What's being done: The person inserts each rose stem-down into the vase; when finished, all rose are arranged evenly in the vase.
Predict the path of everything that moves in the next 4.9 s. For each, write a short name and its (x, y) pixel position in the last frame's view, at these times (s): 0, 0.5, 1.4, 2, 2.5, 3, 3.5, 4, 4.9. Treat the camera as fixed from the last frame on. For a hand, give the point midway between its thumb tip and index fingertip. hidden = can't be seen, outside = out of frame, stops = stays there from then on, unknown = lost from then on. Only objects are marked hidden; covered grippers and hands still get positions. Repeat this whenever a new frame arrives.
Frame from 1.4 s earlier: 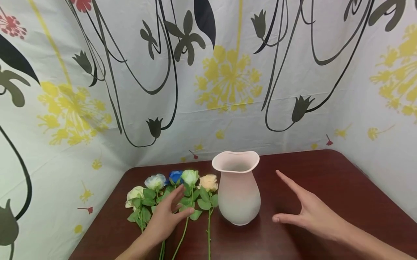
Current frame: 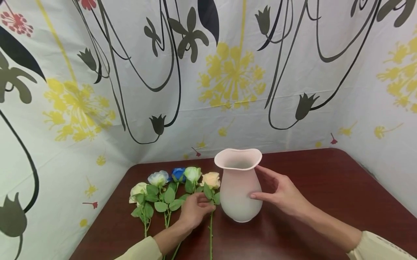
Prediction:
peach rose: (211, 181) (212, 181) (218, 179) (219, 180) (218, 194) (216, 190) (219, 170) (212, 148) (181, 98)
left hand: (217, 201) (220, 205) (219, 204) (219, 205) (220, 206) (220, 205) (214, 193) (207, 175) (198, 131)

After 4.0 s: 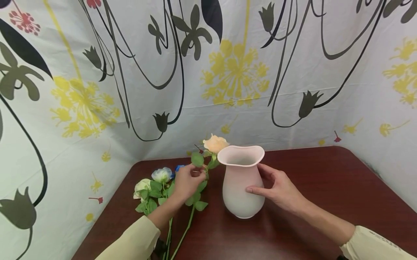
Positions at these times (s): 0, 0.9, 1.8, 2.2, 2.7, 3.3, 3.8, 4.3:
peach rose: (215, 145) (185, 96) (145, 88) (152, 91) (180, 99) (196, 100) (204, 104) (213, 102)
left hand: (209, 172) (202, 129) (186, 111) (192, 114) (211, 125) (222, 130) (230, 134) (236, 134)

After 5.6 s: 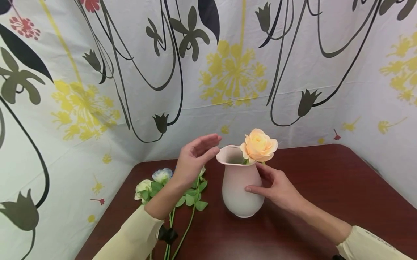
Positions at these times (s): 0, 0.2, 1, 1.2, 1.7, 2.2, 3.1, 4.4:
light green rose: (202, 172) (202, 172) (202, 172) (202, 172) (202, 172) (202, 172) (197, 171) (203, 148)
left hand: (222, 143) (214, 142) (194, 154) (194, 158) (197, 172) (201, 187) (203, 193) (198, 172)
right hand: (251, 175) (251, 175) (251, 175) (251, 174) (250, 172) (248, 165) stops

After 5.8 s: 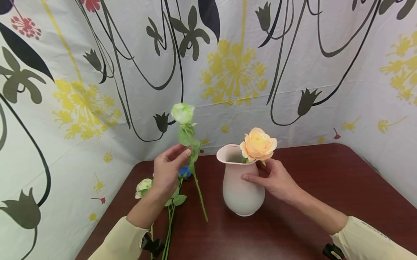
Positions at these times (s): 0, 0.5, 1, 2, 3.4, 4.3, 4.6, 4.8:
light green rose: (182, 114) (158, 109) (138, 101) (100, 94) (178, 107) (194, 122) (195, 127) (197, 132)
left hand: (192, 147) (183, 138) (176, 126) (155, 107) (213, 137) (226, 148) (228, 150) (229, 151)

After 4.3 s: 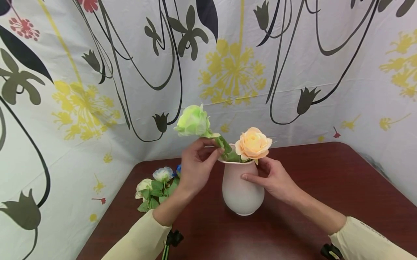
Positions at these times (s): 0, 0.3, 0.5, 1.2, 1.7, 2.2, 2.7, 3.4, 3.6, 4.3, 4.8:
light green rose: (193, 122) (194, 127) (195, 131) (228, 154) (235, 153) (231, 153) stops
left hand: (225, 148) (226, 150) (227, 151) (237, 156) (240, 168) (226, 163) (201, 147) (175, 144) (174, 149) (182, 166) (185, 175)

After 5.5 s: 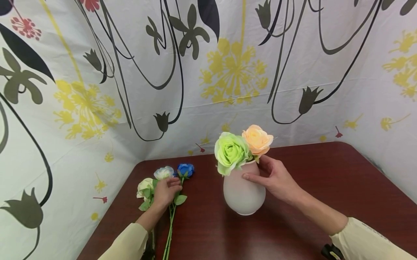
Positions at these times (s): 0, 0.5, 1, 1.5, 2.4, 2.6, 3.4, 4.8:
deep blue rose: (186, 170) (187, 171) (188, 172) (190, 160) (166, 119) (156, 115) (120, 98) (148, 84)
left hand: (184, 183) (185, 189) (184, 189) (182, 185) (176, 146) (175, 140) (156, 114) (183, 106)

